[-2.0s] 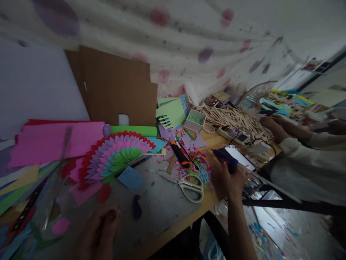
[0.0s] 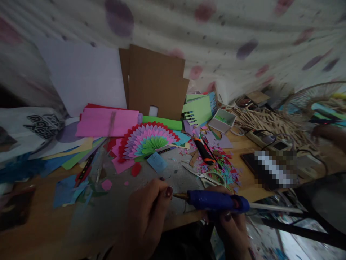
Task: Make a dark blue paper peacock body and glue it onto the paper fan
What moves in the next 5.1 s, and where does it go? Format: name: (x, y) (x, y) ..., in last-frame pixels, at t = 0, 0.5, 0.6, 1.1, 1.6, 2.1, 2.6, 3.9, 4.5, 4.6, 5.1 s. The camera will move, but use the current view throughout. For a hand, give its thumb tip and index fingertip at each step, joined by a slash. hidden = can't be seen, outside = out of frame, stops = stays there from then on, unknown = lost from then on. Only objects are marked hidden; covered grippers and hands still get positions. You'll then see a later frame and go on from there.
blue hot glue gun: (216, 201) (217, 203) (217, 202) (217, 200) (219, 199) (221, 199) hidden (253, 168) stops
dark blue paper peacock body: (162, 179) (162, 179) (162, 179) (162, 179) (162, 179) (162, 179) (162, 179) (163, 205) (168, 219) (168, 219) (167, 221)
left hand: (164, 188)/(168, 206) (166, 189)/(168, 208) (167, 190)/(168, 209) (167, 188)/(170, 207) (167, 187)/(170, 205) (169, 187)/(172, 206) (162, 183)/(165, 195) (146, 185)/(158, 192) (162, 203)/(178, 202) (163, 205)/(178, 206) (164, 207)/(173, 221)
right hand: (225, 209)/(211, 196) (226, 211)/(211, 198) (226, 209)/(211, 197) (226, 207)/(213, 196) (228, 206)/(215, 195) (229, 205)/(216, 191) unknown

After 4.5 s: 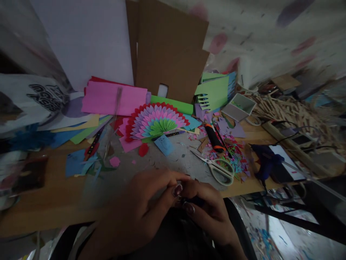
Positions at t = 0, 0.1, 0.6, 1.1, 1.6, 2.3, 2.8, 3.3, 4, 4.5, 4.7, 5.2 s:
dark blue paper peacock body: (182, 201) (181, 200) (181, 203) (181, 205) (182, 199) (185, 181) (185, 171) (197, 162) (189, 171) (188, 182) stops
left hand: (175, 185)/(192, 186) (175, 187)/(192, 190) (177, 189)/(186, 203) (177, 190)/(186, 205) (177, 183)/(181, 193) (173, 175)/(188, 169) (140, 162)/(145, 150) (154, 165)/(155, 167) (159, 165)/(158, 163) (180, 173)/(171, 150) (180, 175)/(170, 149) (177, 177)/(172, 150)
right hand: (181, 202)/(185, 214) (181, 202)/(185, 213) (181, 203)/(184, 214) (182, 206)/(186, 216) (182, 200)/(186, 211) (187, 184)/(179, 190) (185, 177)/(179, 181) (194, 166)/(192, 174) (190, 173)/(186, 177) (187, 188)/(181, 190) (187, 189)/(181, 189) (187, 190)/(182, 193)

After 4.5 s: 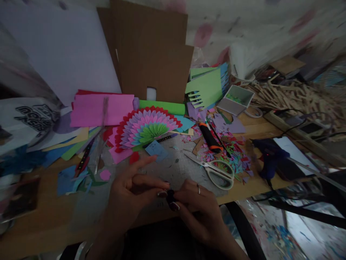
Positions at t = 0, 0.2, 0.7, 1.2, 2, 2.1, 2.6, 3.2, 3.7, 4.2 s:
dark blue paper peacock body: (171, 198) (170, 198) (169, 201) (169, 203) (172, 201) (179, 184) (180, 171) (177, 172) stops
left hand: (164, 186)/(155, 160) (164, 188)/(154, 159) (163, 191)/(154, 161) (162, 192)/(155, 163) (154, 189)/(149, 167) (149, 186)/(149, 176) (147, 184)/(148, 188) (152, 189)/(160, 187) (150, 191)/(160, 188) (152, 193)/(161, 188)
right hand: (174, 202)/(167, 205) (173, 203)/(166, 205) (172, 205)/(167, 209) (173, 206)/(167, 210) (178, 201)/(173, 202) (183, 189)/(177, 185) (182, 178)/(180, 181) (163, 188)/(159, 197) (165, 190)/(158, 195) (168, 190)/(159, 194)

